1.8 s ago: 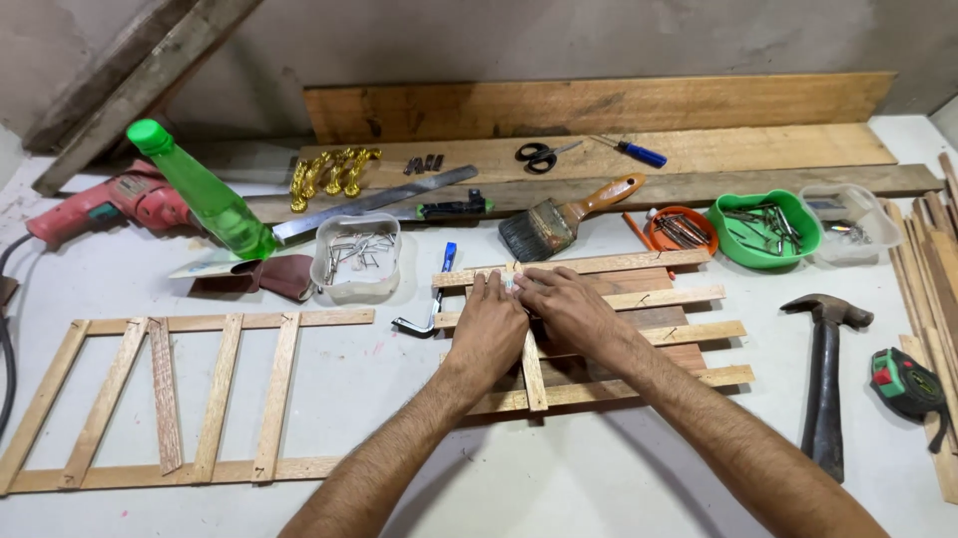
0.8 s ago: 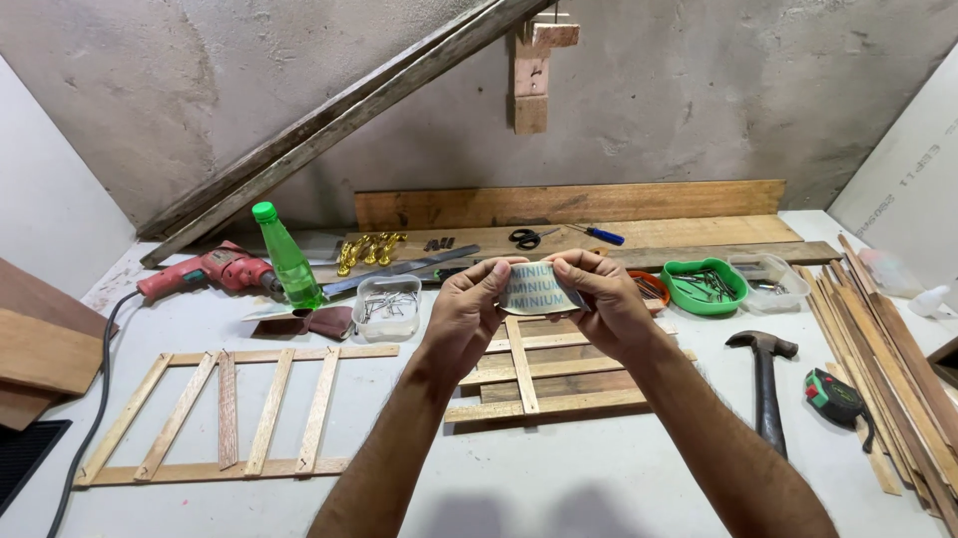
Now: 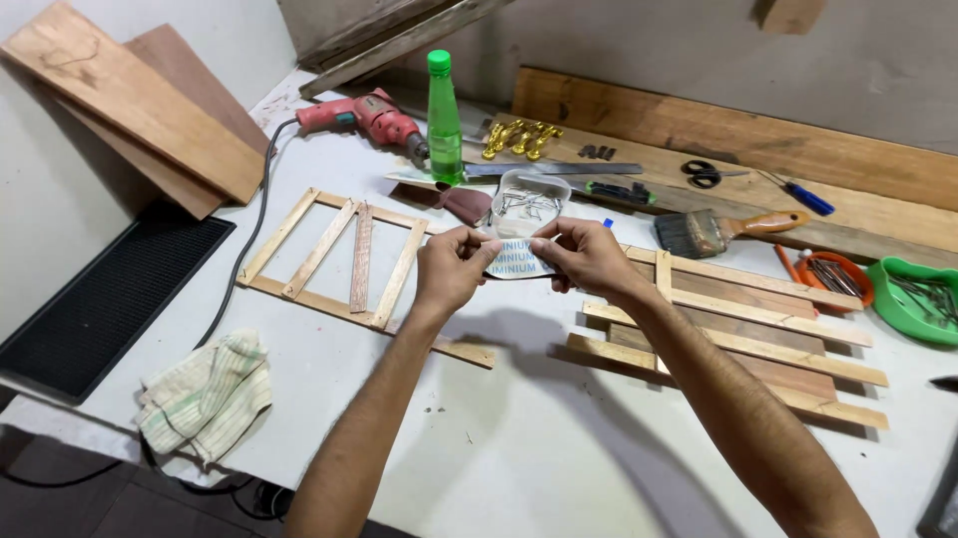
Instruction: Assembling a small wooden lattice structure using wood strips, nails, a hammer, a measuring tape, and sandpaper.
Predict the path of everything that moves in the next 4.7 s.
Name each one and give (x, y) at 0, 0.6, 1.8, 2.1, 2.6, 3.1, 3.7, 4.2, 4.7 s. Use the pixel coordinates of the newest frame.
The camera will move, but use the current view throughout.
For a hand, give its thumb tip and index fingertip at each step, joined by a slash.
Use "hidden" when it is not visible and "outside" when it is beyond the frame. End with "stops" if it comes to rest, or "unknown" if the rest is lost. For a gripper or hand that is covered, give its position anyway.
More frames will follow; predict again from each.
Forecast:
folded sandpaper piece with printed backing: (518, 259) (491, 282) (504, 295) stops
left hand: (498, 243)/(493, 246) (479, 272)/(469, 273) (708, 291)/(697, 278) (867, 361)/(858, 342) outside outside outside outside outside
right hand: (533, 243)/(533, 250) (505, 275)/(512, 273) (743, 321)/(750, 317) (891, 396)/(899, 394) outside outside outside outside outside

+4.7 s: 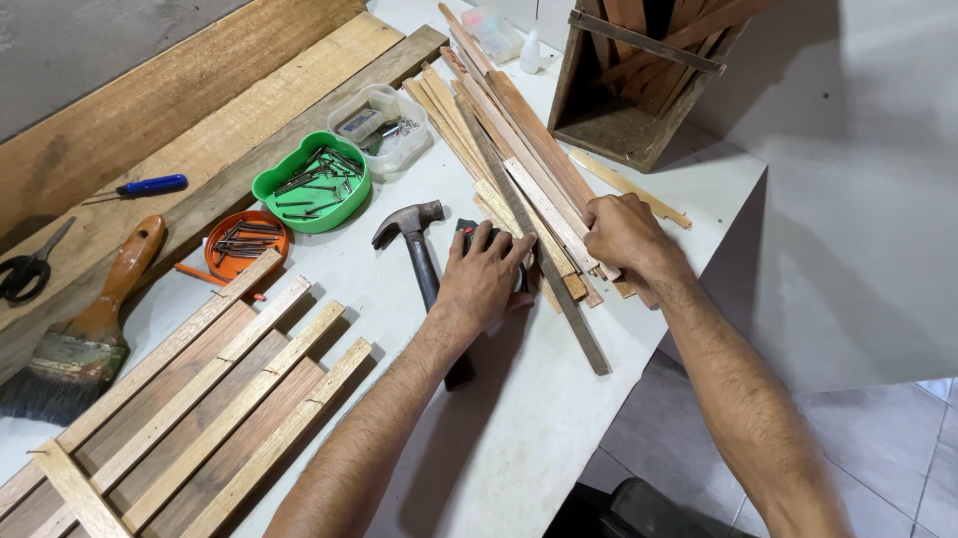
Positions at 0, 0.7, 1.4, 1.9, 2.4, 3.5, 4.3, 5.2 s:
short pinkish wood strip: hidden hidden (303, 263) outside outside (123, 470) stops
left hand: (529, 305)/(530, 233) (530, 294)/(518, 232) (250, 256)/(266, 219) outside outside (128, 514)/(57, 456) (162, 513)/(84, 447) (164, 516)/(86, 449)
right hand: (597, 240)/(590, 228) (579, 221)/(586, 222) (381, 298)/(387, 306) (125, 430)/(131, 434) outside (131, 460)/(146, 436) (130, 474)/(107, 430) (131, 477)/(108, 434)

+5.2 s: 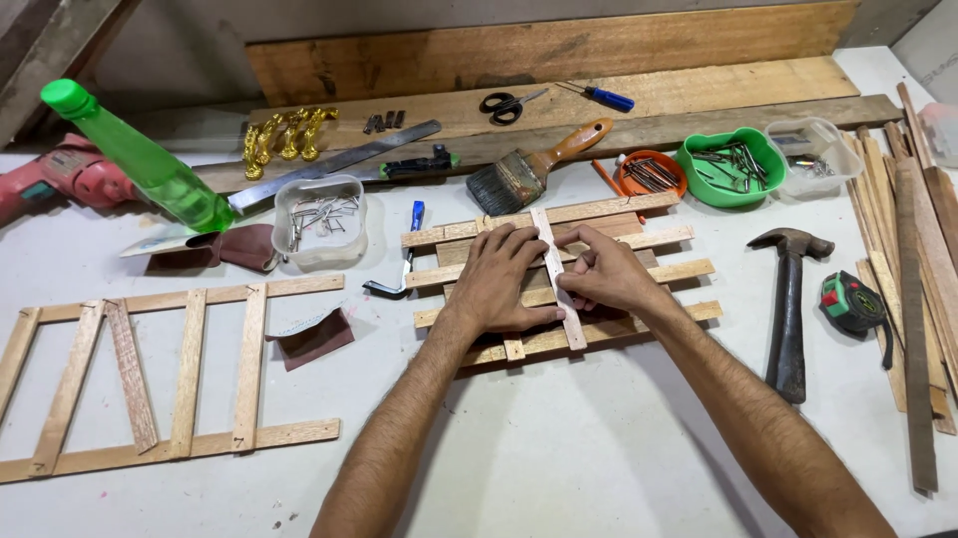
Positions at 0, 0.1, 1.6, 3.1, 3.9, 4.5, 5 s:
left hand: (562, 320)/(542, 245) (562, 320)/(540, 247) (321, 241)/(331, 239) outside outside outside outside
right hand: (562, 282)/(558, 246) (561, 282)/(557, 247) (352, 244)/(356, 237) outside outside outside/(2, 362) (5, 305)/(50, 327)

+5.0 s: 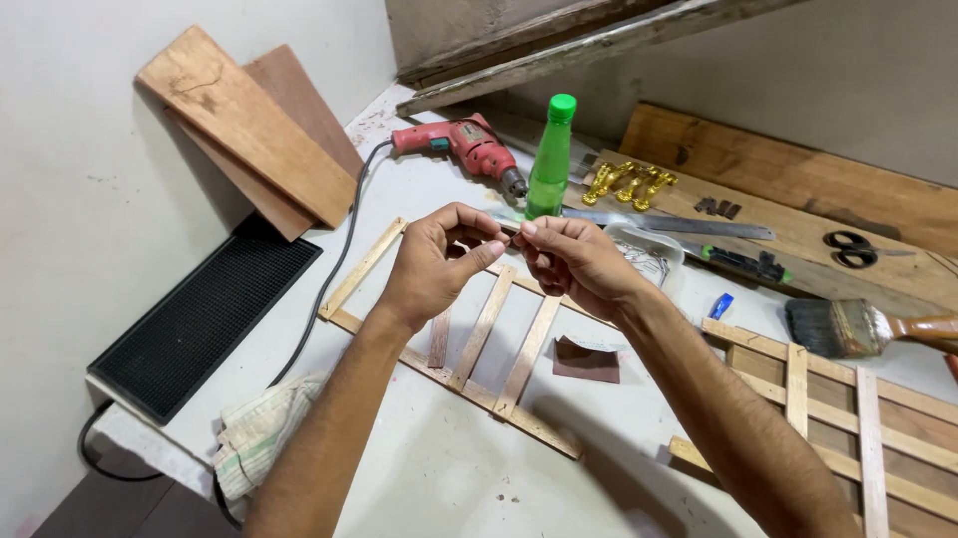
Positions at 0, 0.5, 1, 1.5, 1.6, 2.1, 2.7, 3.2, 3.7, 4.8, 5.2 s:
small nail: (510, 232) (736, 276) outside outside outside outside outside outside (874, 350) (894, 369) (886, 369)
left hand: (502, 247)/(497, 234) (720, 286)/(723, 271) outside outside outside outside outside outside (858, 354)/(858, 341) (883, 370)/(877, 364) (881, 370)/(866, 365)
right hand: (529, 225)/(535, 251) (747, 266)/(746, 291) outside outside outside outside outside outside outside outside/(957, 415) outside

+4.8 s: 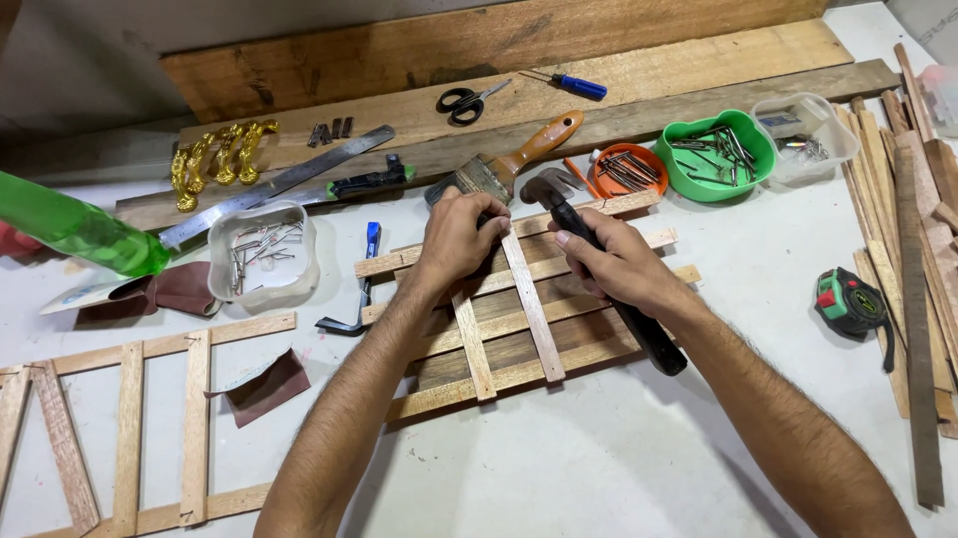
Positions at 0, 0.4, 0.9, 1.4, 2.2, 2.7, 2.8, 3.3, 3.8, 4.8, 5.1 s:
claw hammer with black handle: (605, 271) (604, 267) (597, 260) (595, 259) (606, 287) (595, 258) (589, 267) (581, 281) (577, 289) (786, 364) (793, 408)
left hand: (507, 222)/(503, 217) (508, 222)/(500, 221) (509, 231)/(502, 226) (507, 232)/(500, 231) (534, 349)/(514, 274) (539, 354)/(516, 273) (539, 352)/(517, 272) (539, 354)/(517, 275) (536, 356)/(516, 275) (697, 325)/(689, 279) (721, 366)/(705, 324)
right hand: (557, 237)/(554, 240) (555, 238)/(566, 247) (551, 231)/(564, 248) (552, 226)/(557, 232) (558, 245)/(566, 258) (554, 215)/(554, 215) (541, 230)/(552, 244) (531, 243)/(538, 248) (526, 248)/(533, 261) (756, 300)/(761, 304) (767, 353)/(792, 351)

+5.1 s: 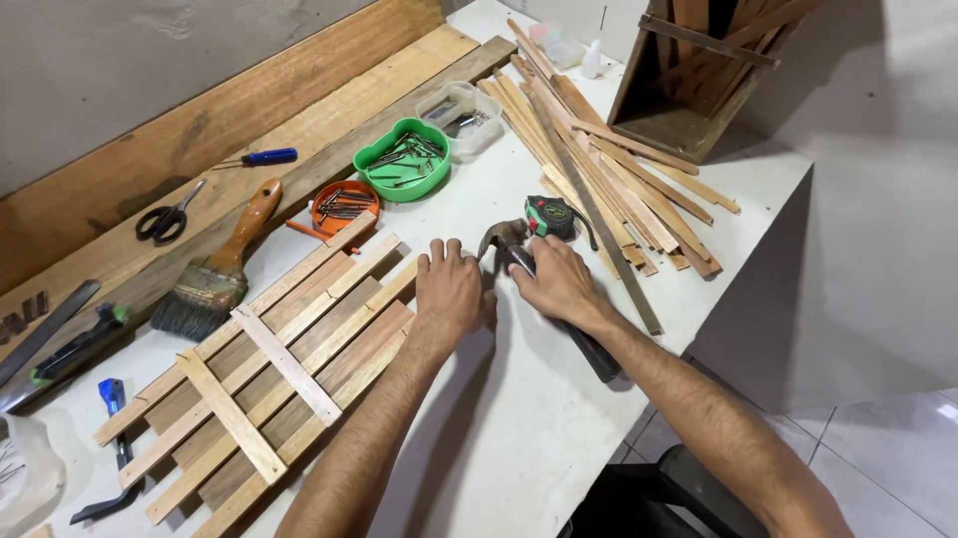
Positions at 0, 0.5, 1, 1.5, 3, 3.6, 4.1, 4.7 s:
folded sandpaper piece with printed backing: outside outside outside outside outside outside (98, 404) (311, 373)
claw hammer with black handle: (549, 299) (474, 291) stops
four-slat wooden lattice: (277, 377) (277, 377) (272, 361) (286, 357) (307, 370) stops
left hand: (489, 300)/(462, 275) (389, 320)/(362, 288) (203, 432)/(137, 431) (210, 416)/(159, 418) outside outside (136, 404)/(131, 387) (305, 398)/(306, 373)
right hand: (514, 270)/(532, 258) (406, 257)/(415, 230) (306, 275)/(338, 237) (323, 258)/(340, 227) outside outside (181, 369)/(138, 369) (356, 382)/(318, 357)

